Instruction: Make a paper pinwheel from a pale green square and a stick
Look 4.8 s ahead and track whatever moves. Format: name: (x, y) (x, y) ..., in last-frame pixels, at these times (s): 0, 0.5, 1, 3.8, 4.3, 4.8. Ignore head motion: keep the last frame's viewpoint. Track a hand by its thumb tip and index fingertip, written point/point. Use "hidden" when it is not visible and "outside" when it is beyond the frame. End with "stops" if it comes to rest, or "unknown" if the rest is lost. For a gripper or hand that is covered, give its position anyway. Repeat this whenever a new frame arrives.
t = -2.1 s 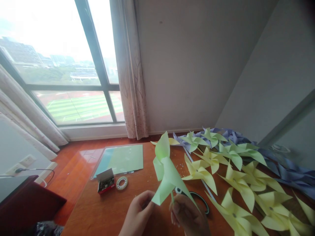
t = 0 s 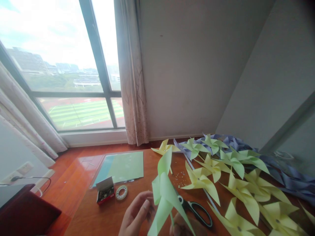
left hand: (150, 201)/(154, 198) (155, 203)/(158, 203) (145, 208)/(149, 190) (154, 207)/(154, 208) (154, 207)/(155, 209) (157, 207)/(158, 209)

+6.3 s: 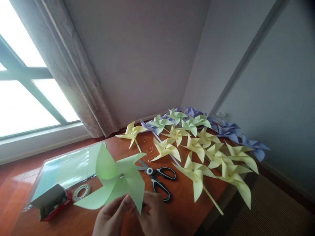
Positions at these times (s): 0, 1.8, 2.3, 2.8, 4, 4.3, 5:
pale green paper pinwheel: (121, 177) (226, 131) (224, 131) (225, 136) stops
right hand: (129, 203)/(128, 216) (236, 140)/(238, 142) (233, 139)/(236, 140) (248, 137)/(243, 138) (135, 198)/(133, 206) (135, 198)/(133, 207) (135, 201)/(127, 197)

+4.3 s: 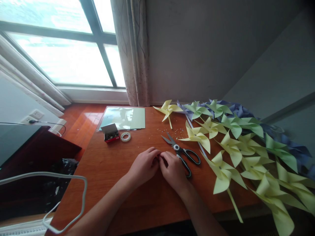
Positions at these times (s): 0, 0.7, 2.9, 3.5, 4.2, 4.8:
pale green paper square: hidden hidden (154, 172) (152, 172) (152, 167) (153, 165)
left hand: (155, 162)/(163, 159) (153, 152)/(158, 150) (151, 211)/(161, 206) (154, 205)/(159, 202) (158, 196)/(162, 196) (159, 194)/(163, 194)
right hand: (161, 157)/(158, 162) (161, 159)/(155, 153) unknown

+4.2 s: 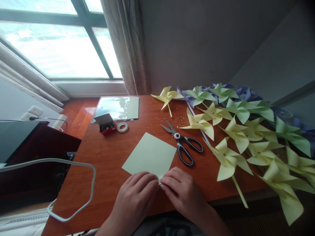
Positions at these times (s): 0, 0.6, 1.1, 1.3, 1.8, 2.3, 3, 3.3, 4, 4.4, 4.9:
black-handled scissors: (180, 140) (180, 140) (180, 140) (180, 140) (180, 140) (180, 140) (172, 144) (154, 144) (124, 144) (122, 142) (122, 142)
pale green paper square: (150, 157) (151, 155) (150, 154) (150, 154) (150, 154) (151, 155) (149, 152) (149, 152) (158, 155) (158, 155) (158, 152)
left hand: (156, 186)/(161, 185) (158, 184)/(162, 183) (156, 178)/(160, 181) (156, 178)/(161, 181) (156, 179)/(160, 180) (158, 183)/(161, 183) (164, 168)/(166, 157) (151, 153)/(150, 145) (122, 146)/(119, 143) (118, 144)/(118, 139) (166, 183)/(169, 179)
right hand: (163, 184)/(159, 186) (164, 180)/(160, 185) (166, 180)/(158, 179) (166, 179)/(160, 177) (164, 179)/(160, 177) (185, 156)/(184, 149) (177, 160)/(182, 161) (160, 176)/(159, 170) (171, 181)/(165, 173) (171, 179)/(165, 175) (172, 177)/(166, 173)

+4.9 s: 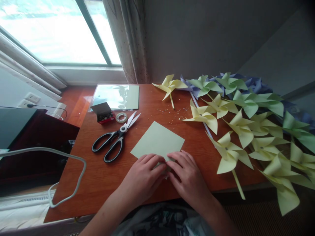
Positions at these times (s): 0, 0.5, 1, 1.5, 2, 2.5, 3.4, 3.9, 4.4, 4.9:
left hand: (165, 174)/(168, 170) (157, 176)/(170, 169) (156, 167)/(164, 167) (158, 167)/(164, 167) stops
right hand: (171, 169)/(165, 165) (170, 167)/(165, 164) (167, 167)/(165, 164) (171, 169)/(166, 171) (169, 166)/(164, 165) (169, 166)/(165, 166) (168, 166)/(164, 169) (167, 165)/(165, 170) (166, 165)/(167, 170) (169, 166)/(167, 171)

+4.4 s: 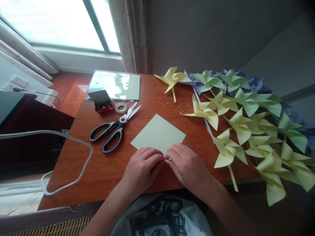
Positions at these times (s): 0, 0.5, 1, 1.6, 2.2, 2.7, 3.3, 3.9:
left hand: (161, 160)/(164, 162) (161, 159)/(165, 160) (158, 156)/(162, 170) (164, 154)/(162, 164) (167, 155)/(165, 163) (169, 157)/(167, 165) (167, 154)/(164, 160) (167, 155)/(166, 161)
right hand: (167, 158)/(166, 163) (169, 158)/(167, 163) (167, 167)/(162, 169) (168, 163)/(169, 169) (168, 161)/(169, 166) (169, 158)/(169, 161) (170, 159)/(170, 163) (170, 160)/(171, 165)

